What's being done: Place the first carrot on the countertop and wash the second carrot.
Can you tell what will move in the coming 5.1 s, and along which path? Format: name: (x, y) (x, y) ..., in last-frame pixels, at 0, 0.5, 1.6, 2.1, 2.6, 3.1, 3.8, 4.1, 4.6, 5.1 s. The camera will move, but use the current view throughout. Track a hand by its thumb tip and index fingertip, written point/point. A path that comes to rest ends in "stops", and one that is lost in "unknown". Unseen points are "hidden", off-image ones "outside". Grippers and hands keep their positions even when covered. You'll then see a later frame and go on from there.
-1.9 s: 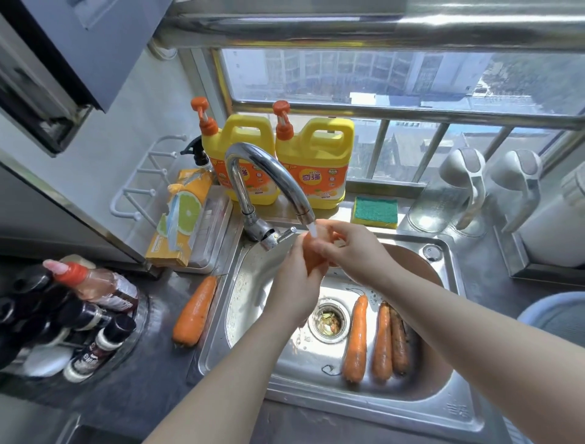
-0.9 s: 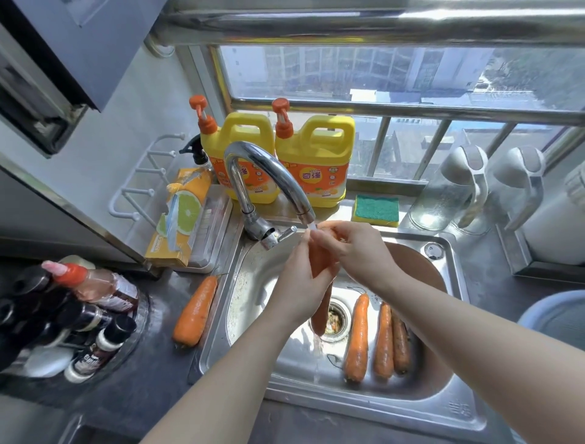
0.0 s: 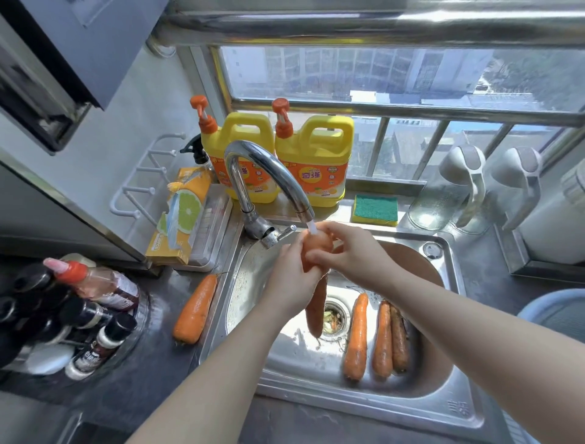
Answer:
large orange carrot: (317, 284) (319, 284) (326, 282) (329, 277) (331, 271) (334, 268) (346, 261) (345, 266) (346, 262) (346, 259)
left hand: (330, 262)/(322, 235) (328, 263)/(321, 235) (331, 265)/(319, 239) (327, 263)/(324, 240) (330, 258)/(327, 236) (321, 263)/(314, 235) (314, 244)/(315, 225) (301, 234)/(312, 233) (311, 227)/(316, 229) (313, 231)/(315, 230)
right hand: (307, 257)/(309, 241) (308, 246)/(304, 243) (303, 247)/(307, 245) (312, 243)/(309, 239) (302, 245)/(309, 234) (315, 232)/(314, 240) (329, 279)/(334, 265) (329, 288)/(333, 268) (333, 282)/(338, 263) (331, 276)/(341, 258)

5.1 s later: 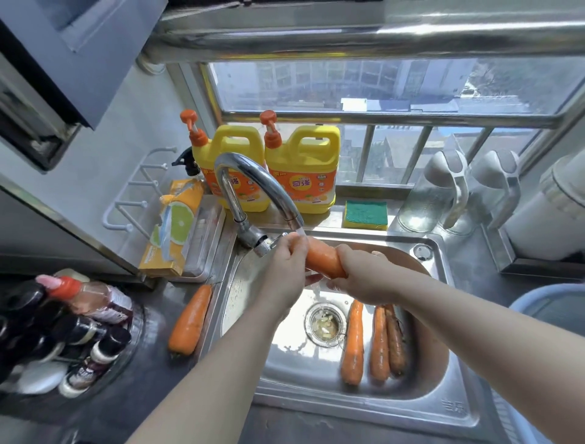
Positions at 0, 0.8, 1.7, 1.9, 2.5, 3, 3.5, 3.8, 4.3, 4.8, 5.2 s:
large orange carrot: (337, 264) (338, 266) (329, 257) (328, 255) (323, 248) stops
left hand: (304, 237)/(306, 237) (316, 264)/(306, 235) (318, 239)/(308, 232) (323, 251)/(308, 236) (305, 242)/(295, 230) (310, 242)/(302, 233) (306, 247)/(302, 237) (305, 252)/(302, 234) (302, 245)/(297, 234) (307, 252)/(299, 234) (303, 245)/(295, 232)
right hand: (324, 281)/(333, 263) (321, 283)/(328, 278) (319, 272)/(331, 259) (319, 270)/(331, 258) (314, 265)/(319, 243) (320, 263)/(326, 244) stops

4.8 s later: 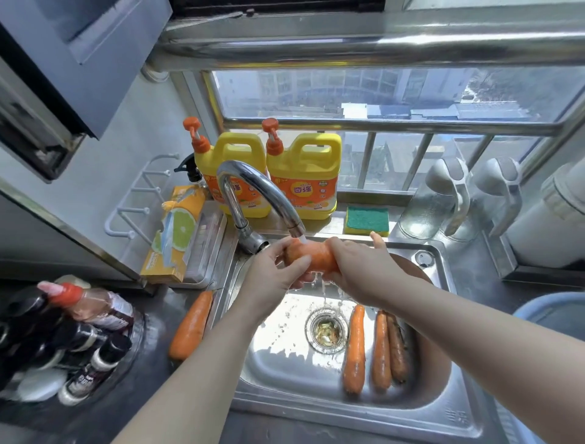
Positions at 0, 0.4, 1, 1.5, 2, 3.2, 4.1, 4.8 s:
left hand: (308, 258)/(300, 241) (304, 252)/(296, 239) (302, 247)/(294, 237) (307, 250)/(308, 241) (302, 252)/(300, 239) (301, 263)/(305, 248) (304, 260)/(301, 242) (304, 255)/(302, 241)
right hand: (323, 270)/(332, 256) (321, 269)/(329, 255) (318, 268)/(325, 252) (336, 259)/(326, 242) (329, 271)/(333, 253) (326, 277)/(331, 255) (332, 270)/(335, 249) (327, 268)/(333, 249)

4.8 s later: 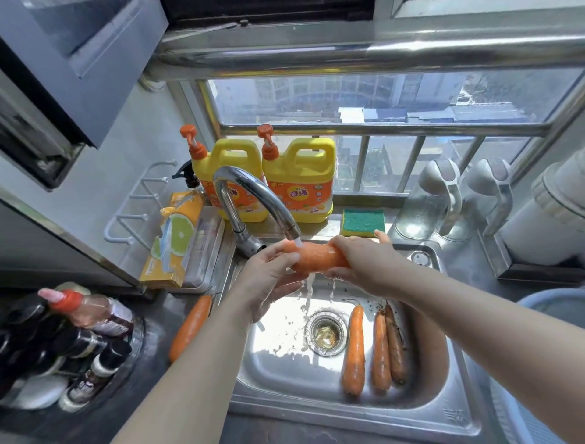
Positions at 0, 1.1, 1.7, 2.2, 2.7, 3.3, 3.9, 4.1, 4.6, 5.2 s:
large orange carrot: (329, 255) (330, 254) (331, 254) (329, 256) (324, 258) (315, 266) (309, 262) (312, 258) stops
left hand: (301, 258)/(298, 244) (303, 258)/(300, 241) (303, 257)/(301, 240) (306, 254)/(302, 242) (298, 243)/(297, 244) (279, 246)/(285, 252) (284, 253)/(277, 246) (294, 252)/(284, 245) (297, 257)/(287, 246) (294, 251)/(286, 249)
right hand: (324, 270)/(329, 251) (324, 267)/(331, 247) (324, 266)/(332, 248) (322, 270)/(331, 253) (316, 272)/(325, 253) (297, 284)/(313, 264) (300, 263)/(315, 271) (297, 271)/(319, 266) (299, 266)/(316, 258) (295, 263)/(304, 253)

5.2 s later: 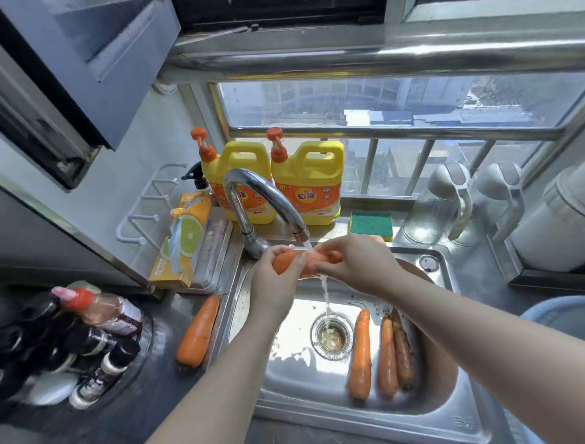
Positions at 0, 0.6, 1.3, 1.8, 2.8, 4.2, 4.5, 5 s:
large orange carrot: (322, 260) (324, 261) (323, 257) (313, 260) (317, 269) (315, 266) stops
left hand: (303, 253)/(294, 251) (293, 255)/(302, 246) (295, 254)/(302, 246) (286, 254)/(285, 252) (316, 286)/(313, 289) (327, 278)/(329, 275) (318, 274)/(317, 264) (308, 273)/(318, 258)
right hand: (304, 266)/(312, 256) (312, 263)/(319, 263) (300, 264)/(323, 266) (315, 267)/(326, 255) (313, 251)/(325, 251) (305, 250)/(322, 234) (305, 254)/(316, 233) (304, 274)/(307, 243)

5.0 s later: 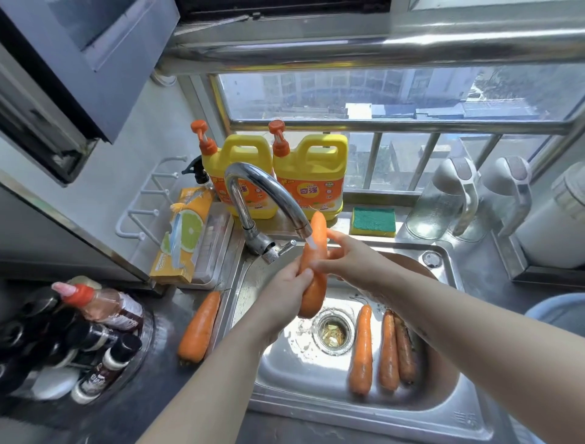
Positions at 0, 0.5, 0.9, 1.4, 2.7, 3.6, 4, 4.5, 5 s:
large orange carrot: (314, 265) (316, 265) (316, 271) (320, 286) (314, 296) (315, 295) (308, 298) (306, 292) (308, 283)
left hand: (310, 269)/(320, 253) (310, 270)/(322, 258) (311, 272)/(322, 259) (323, 282)/(320, 258) (330, 313)/(318, 278) (339, 312)/(316, 277) (318, 298)/(313, 277) (323, 286)/(319, 280) (332, 283)/(308, 266)
right hand: (306, 270)/(309, 239) (305, 270)/(314, 236) (313, 282)/(309, 251) (311, 278)/(309, 272) (310, 266)/(312, 269) (327, 232)/(321, 263) (307, 243)/(307, 249) (301, 252)/(308, 249) (302, 247)/(313, 242)

